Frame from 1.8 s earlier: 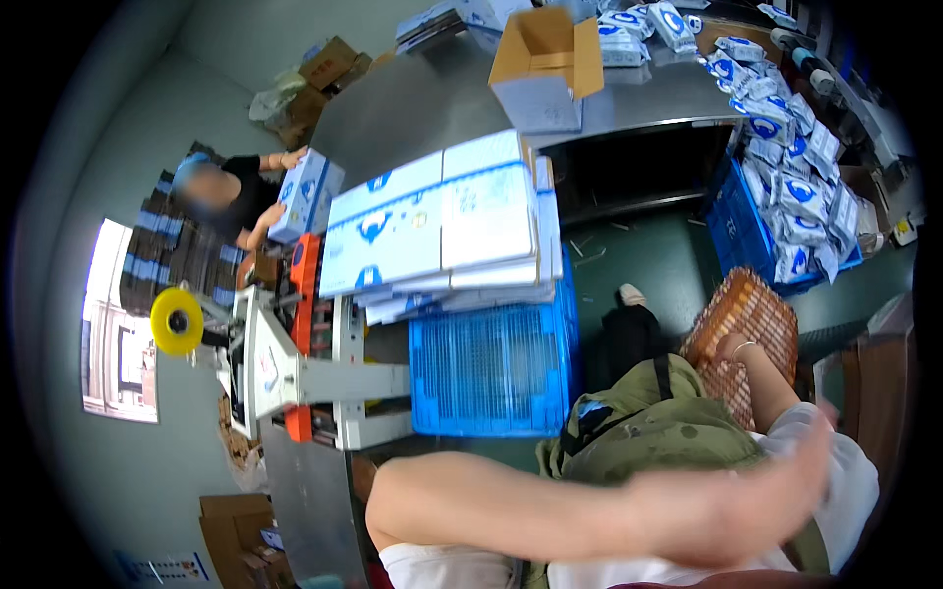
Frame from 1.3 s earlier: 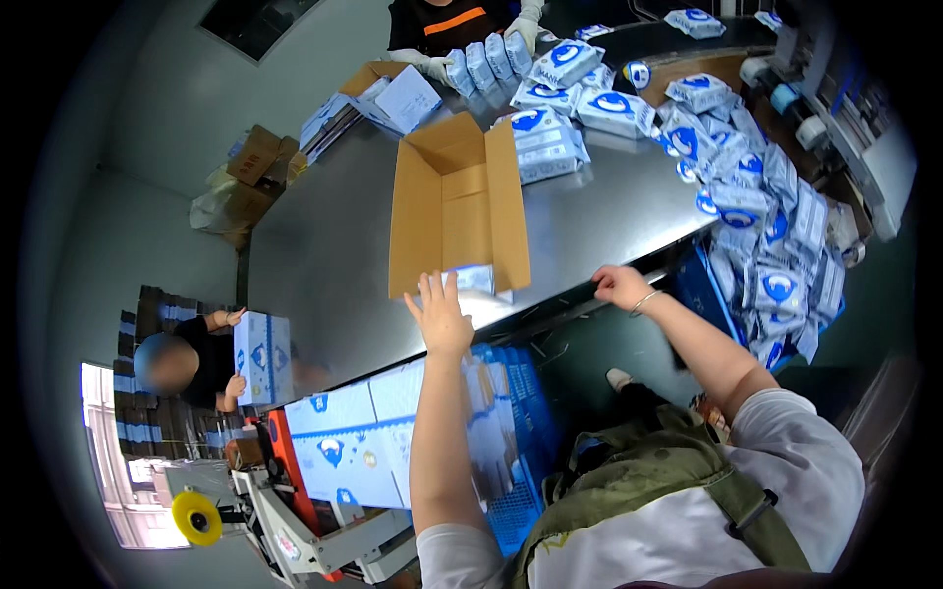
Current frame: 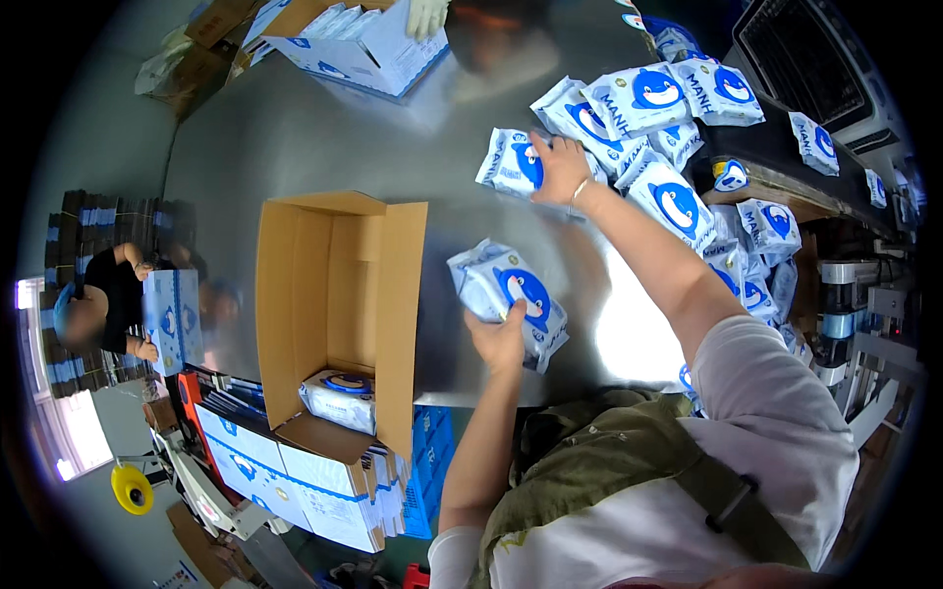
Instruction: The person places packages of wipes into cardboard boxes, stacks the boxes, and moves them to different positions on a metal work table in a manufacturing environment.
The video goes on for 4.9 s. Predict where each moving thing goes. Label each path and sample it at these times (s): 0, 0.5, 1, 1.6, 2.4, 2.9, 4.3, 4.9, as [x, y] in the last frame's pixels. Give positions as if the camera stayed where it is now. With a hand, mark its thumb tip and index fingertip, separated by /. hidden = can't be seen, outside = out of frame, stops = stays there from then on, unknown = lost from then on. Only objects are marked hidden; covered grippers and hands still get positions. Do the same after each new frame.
blue and white cardboard box: [339, 317] [339, 317] [339, 317] [339, 317] [339, 317] [339, 317] [494, 290] [251, 227]
blue whale wipes pack: [508, 302] [479, 352] [485, 354] [492, 361] [520, 361] [354, 321] hidden hidden
blue whale wipes pack: hidden hidden hidden [536, 347] [571, 338] [355, 283] [494, 328] hidden
blue whale wipes pack: hidden hidden hidden hidden [609, 301] [360, 242] [540, 314] hidden
blue whale wipes pack: [526, 165] [579, 319] [533, 337] [572, 312] [644, 266] [360, 200] [583, 302] hidden
left hand: [521, 301]/[478, 297] [495, 368]/[447, 338] [508, 359]/[451, 330] [524, 370]/[485, 347] [531, 387]/[499, 349] [371, 341]/[352, 345] [433, 363]/[437, 328] [428, 558]/[406, 561]
right hand: [541, 192]/[533, 135] [610, 344]/[585, 347] [547, 352]/[544, 291] [574, 305]/[565, 261] [670, 264]/[647, 240] [379, 168]/[364, 155] [620, 309]/[591, 308] [281, 250]/[284, 238]

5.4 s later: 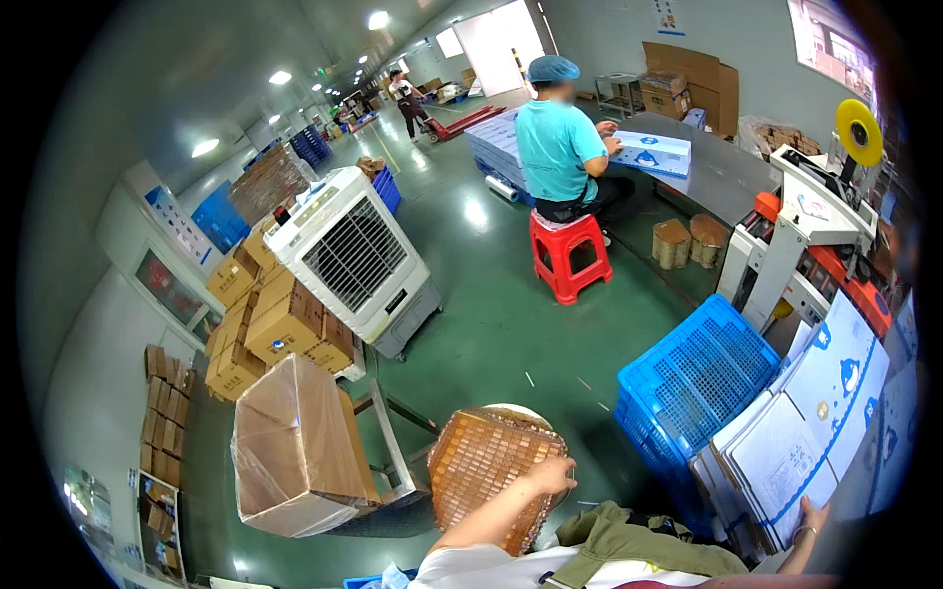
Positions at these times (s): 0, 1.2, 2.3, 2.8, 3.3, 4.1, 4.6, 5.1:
blue and white cardboard box: [810, 412] [838, 438] [878, 404] hidden hidden hidden hidden hidden
brown woven seat cushion: [495, 474] [504, 451] [504, 451] [504, 451] [504, 451] [504, 451] hidden hidden
left hand: [573, 483]/[573, 464] [755, 477]/[766, 428] [715, 242]/[704, 219] [901, 419]/[893, 367] unknown
right hand: [803, 500]/[827, 492] [842, 528]/[842, 521] unknown

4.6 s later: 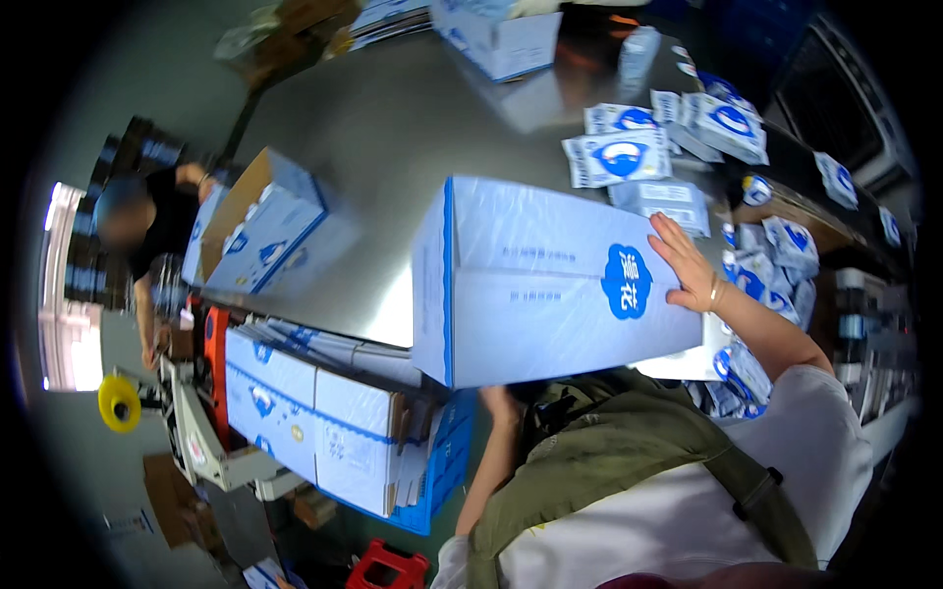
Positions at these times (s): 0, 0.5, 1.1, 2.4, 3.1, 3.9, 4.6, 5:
blue and white cardboard box: [553, 283] [509, 244] [478, 264] [462, 235] [427, 241] stops
blue whale wipes pack: [616, 156] [616, 156] [616, 156] [603, 250] [415, 327] stops
blue whale wipes pack: [660, 203] [660, 203] [660, 203] [660, 203] [660, 203] [619, 232] [614, 318] [609, 338]
blue whale wipes pack: hidden hidden [703, 168] [703, 168] [703, 168] [693, 234] [687, 259] [643, 307]
left hand: [506, 361]/[495, 355] [544, 323]/[527, 298] [405, 346]/[393, 334] [394, 314]/[388, 300] [362, 308]/[354, 295] [602, 272]/[602, 235] [607, 324]/[619, 317] [611, 251]/[618, 211]
right hand: [656, 300]/[642, 235] [596, 255]/[574, 253] [551, 271]/[543, 271] [620, 290]/[629, 235] [506, 299]/[474, 271] [717, 247]/[696, 246] [691, 292]/[694, 244] [705, 241]/[698, 199]

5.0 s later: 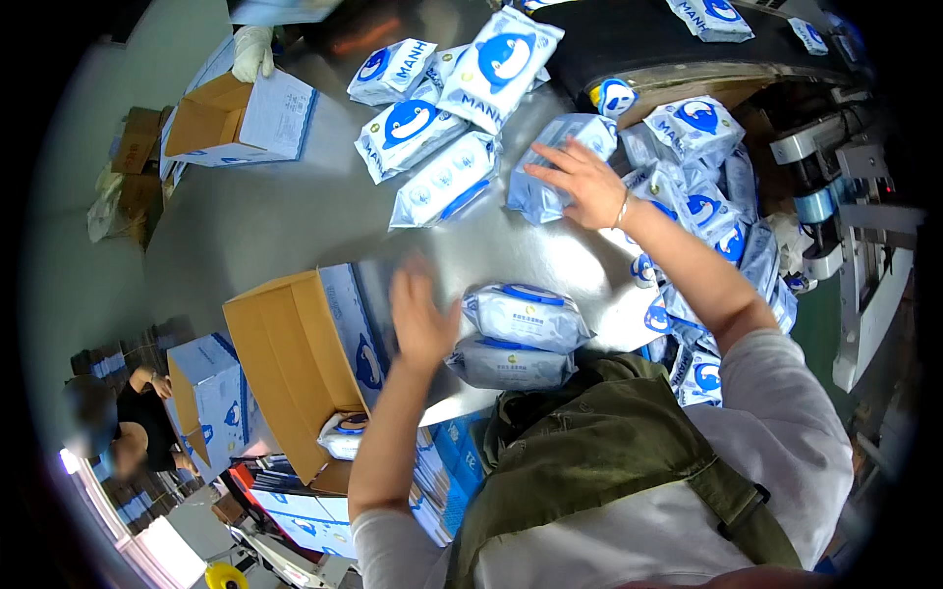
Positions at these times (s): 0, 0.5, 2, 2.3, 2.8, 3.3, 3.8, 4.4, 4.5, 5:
blue and white cardboard box: [309, 368] [309, 368] [309, 368] [309, 368] [309, 368] [309, 368] [323, 352] [417, 308] [411, 314] [201, 404]
blue and white cardboard box: [302, 523] [302, 523] [302, 523] [302, 523] [302, 523] [302, 523] [302, 523] [302, 523] [302, 523] [342, 519]
blue whale wipes pack: [343, 434] [343, 434] [343, 434] [343, 434] [343, 434] [343, 434] [343, 434] [341, 327] hidden hidden
blue whale wipes pack: [511, 365] [511, 365] [511, 365] [511, 365] [522, 387] [378, 412] [326, 429] [362, 321] [358, 340] hidden
blue whale wipes pack: [526, 317] [526, 317] [526, 317] [526, 317] [547, 348] [418, 359] [312, 401] [403, 325] [391, 332] hidden
blue whale wipes pack: [560, 165] [576, 183] [521, 291] [521, 291] [546, 294] [430, 284] [290, 375] [431, 317] [414, 322] hidden
blue whale wipes pack: [498, 66] [453, 217] [518, 227] [518, 227] [550, 243] [430, 171] [288, 309] [479, 288] [460, 286] hidden
left hand: [455, 306]/[434, 266] [427, 213]/[413, 175] [461, 476]/[410, 427] [448, 467]/[420, 440] [524, 387]/[508, 372] [435, 434]/[369, 416] [388, 414]/[357, 420] [374, 401]/[383, 371] [368, 404]/[379, 393] [389, 538]/[394, 559]
right hand: [571, 208]/[531, 169] [598, 184]/[560, 157] [587, 213]/[582, 184] [578, 223]/[569, 187] [558, 246]/[544, 217] [501, 166]/[466, 152] [252, 276]/[233, 262] [583, 257]/[577, 249] [564, 261]/[560, 253] [303, 406]/[312, 392]

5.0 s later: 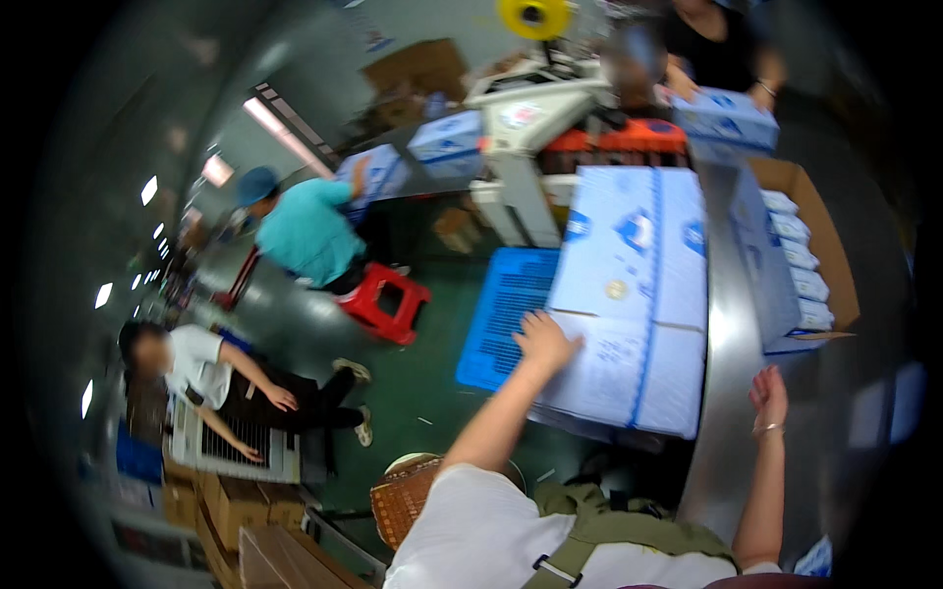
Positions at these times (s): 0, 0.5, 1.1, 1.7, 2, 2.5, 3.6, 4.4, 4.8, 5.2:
blue and white cardboard box: [631, 294] [739, 300] [755, 540] [747, 559] [768, 579] [749, 546] [806, 483] [807, 482] [775, 444] [791, 437]
blue whale wipes pack: hidden hidden hidden hidden hidden hidden outside [795, 523] [710, 438] [734, 426]
left hand: [576, 339]/[537, 313] [638, 381]/[643, 360] [743, 493]/[804, 500] [726, 568]/[766, 549] [715, 573]/[748, 542] outside [761, 489]/[780, 467] [780, 450]/[792, 437] [739, 380]/[743, 364] [822, 511]/[844, 491]
right hand: [772, 374]/[764, 372] [838, 407]/[824, 383] outside outside outside outside outside [763, 551]/[831, 511] [698, 460]/[723, 431] unknown

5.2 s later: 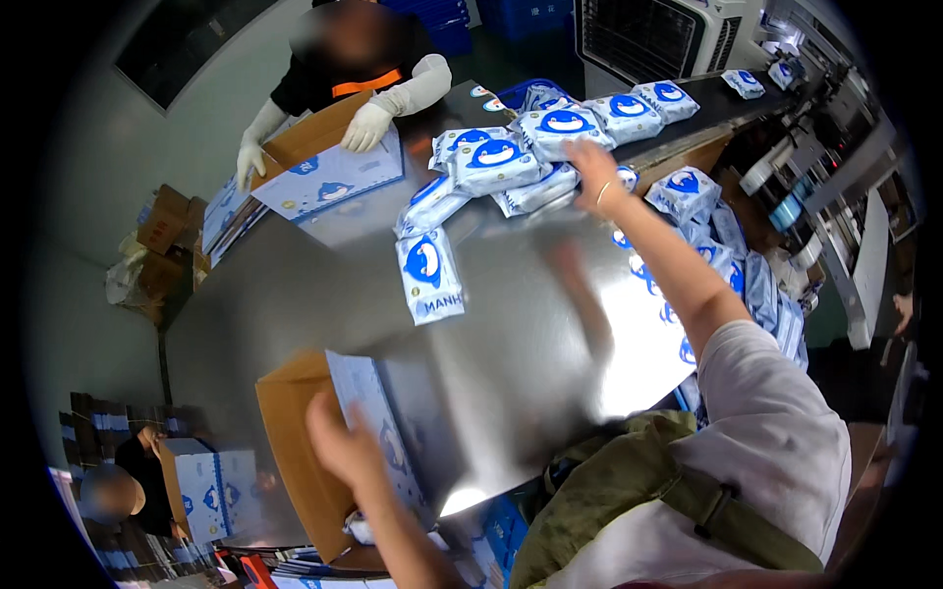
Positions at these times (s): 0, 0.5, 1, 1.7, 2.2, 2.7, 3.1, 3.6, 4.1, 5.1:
blue and white cardboard box: [342, 456] [342, 456] [342, 456] [342, 456] [342, 456] [342, 456] [342, 456] [342, 456] [380, 473] [273, 569]
blue whale wipes pack: [362, 527] [362, 527] [362, 527] [362, 527] [362, 527] [362, 527] [362, 527] [362, 527] [389, 528] hidden
blue whale wipes pack: [429, 274] [433, 289] [428, 285] [536, 450] [536, 457] [527, 447] [506, 452] [362, 482] [395, 482] hidden
blue whale wipes pack: [536, 190] [538, 221] [568, 370] [533, 385] [532, 410] [532, 410] [524, 408] [345, 454] [389, 457] hidden
blue whale wipes pack: [563, 130] [519, 180] [580, 320] [514, 338] [523, 368] [523, 368] [535, 349] [325, 404] [389, 414] hidden
blue whale wipes pack: hidden hidden [549, 217] [549, 217] [542, 228] [523, 315] [537, 332] [300, 419] [367, 428] hidden
left hand: [352, 406]/[321, 397] [468, 325]/[419, 314] [462, 270]/[410, 264] [518, 483]/[521, 437] [528, 466]/[515, 471] [543, 442]/[530, 437] [531, 474]/[502, 456] [383, 507]/[368, 504] [452, 524]/[443, 509] [414, 579]/[407, 574]
right hand: [580, 197]/[564, 147] [544, 190]/[520, 161] [606, 344]/[573, 329] [531, 378]/[521, 312] [561, 221]/[520, 218] [515, 307]/[516, 303] [567, 283]/[543, 278] [314, 352]/[304, 339] [442, 379]/[448, 368] [379, 507]/[359, 486]

